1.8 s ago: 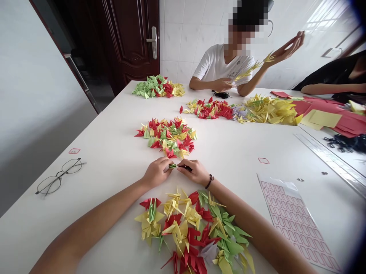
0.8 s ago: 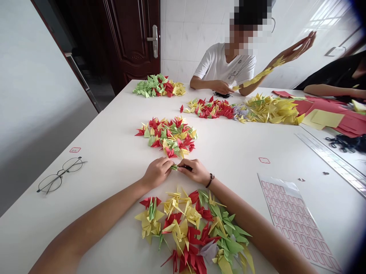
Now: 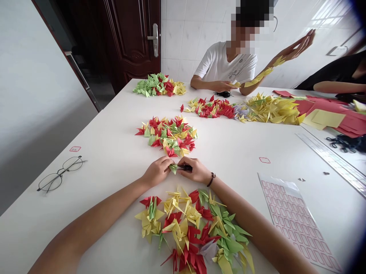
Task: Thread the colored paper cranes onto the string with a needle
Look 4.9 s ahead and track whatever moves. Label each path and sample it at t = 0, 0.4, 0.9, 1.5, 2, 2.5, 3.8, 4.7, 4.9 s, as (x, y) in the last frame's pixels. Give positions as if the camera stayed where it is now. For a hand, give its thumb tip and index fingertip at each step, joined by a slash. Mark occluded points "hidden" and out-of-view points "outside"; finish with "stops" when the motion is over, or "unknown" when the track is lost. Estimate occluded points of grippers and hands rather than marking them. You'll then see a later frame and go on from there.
green paper crane: (173, 168) (173, 164) (173, 165) (173, 165) (173, 165) (173, 164) (172, 155) stops
left hand: (170, 166)/(175, 166) (171, 165)/(173, 163) (172, 166)/(174, 164) (172, 166)/(174, 165) (172, 166)/(173, 165) (172, 166)/(173, 165) (170, 160)/(171, 150) (171, 164)/(173, 163) (172, 165)/(173, 164)

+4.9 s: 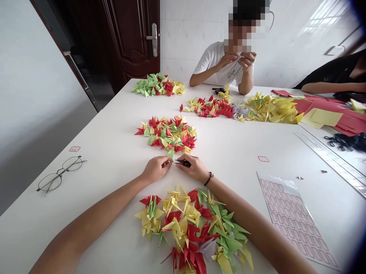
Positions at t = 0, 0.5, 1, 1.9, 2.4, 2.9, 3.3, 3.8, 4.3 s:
yellow paper crane: (178, 194) (179, 195) (180, 190) (178, 171) (171, 159) (174, 166) (174, 163) (169, 159) (169, 160)
left hand: (171, 164)/(173, 163) (183, 203)/(185, 192) (183, 195)/(184, 186) (178, 173)/(176, 168) (172, 161)/(171, 156) (175, 168)/(177, 164) (175, 167)/(175, 161) (172, 162)/(171, 158) (172, 162)/(172, 159)
right hand: (177, 165)/(178, 163) (177, 165)/(179, 162) (177, 165)/(179, 162) (180, 160)/(182, 157) (181, 160)/(182, 155) (177, 167)/(177, 166) (177, 166)/(178, 164) (180, 162)/(180, 156) (179, 164)/(179, 160)

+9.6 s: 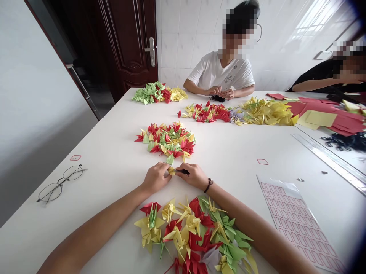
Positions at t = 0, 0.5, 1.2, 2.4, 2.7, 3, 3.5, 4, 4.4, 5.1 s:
yellow paper crane: (172, 171) (167, 164) (165, 153) (164, 156) stops
yellow paper crane: (169, 210) (169, 210) (169, 210) (169, 210) (169, 210) (169, 210) (169, 210) (173, 202) (172, 199) (171, 196)
left hand: (169, 172)/(170, 172) (169, 168)/(169, 160) (165, 160)/(164, 161) (164, 160)/(162, 165) (166, 161)/(162, 165) (178, 179)/(173, 183) (166, 217)/(179, 203) (167, 207)/(176, 200) (167, 203)/(175, 196) (168, 200)/(174, 193)
right hand: (176, 173)/(177, 173) (178, 170)/(180, 167) (179, 168)/(181, 165) (179, 169)/(181, 166) (178, 167)/(180, 165) (178, 166)/(179, 161) stops

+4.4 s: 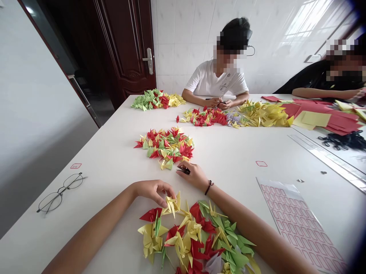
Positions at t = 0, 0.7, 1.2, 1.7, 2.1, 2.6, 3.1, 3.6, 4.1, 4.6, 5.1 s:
yellow paper crane: (172, 205) (171, 202) (167, 185) (167, 180) (167, 179) (168, 178) (167, 168) (169, 169) stops
left hand: (167, 209)/(175, 202) (168, 206)/(174, 199) (165, 188)/(169, 183) (165, 184)/(170, 177) (165, 180)/(172, 171) (165, 175)/(169, 179) (166, 170)/(168, 163) (168, 174)/(168, 164) (172, 177)/(170, 171) (170, 176)/(171, 167) (169, 175)/(173, 169)
right hand: (178, 172)/(177, 167) (178, 172)/(178, 167) (177, 172)/(177, 168) (177, 172)/(177, 168) (178, 172)/(177, 168) (177, 172)/(177, 168) (178, 170)/(178, 166) (178, 173)/(177, 170) (177, 175)/(176, 173) stops

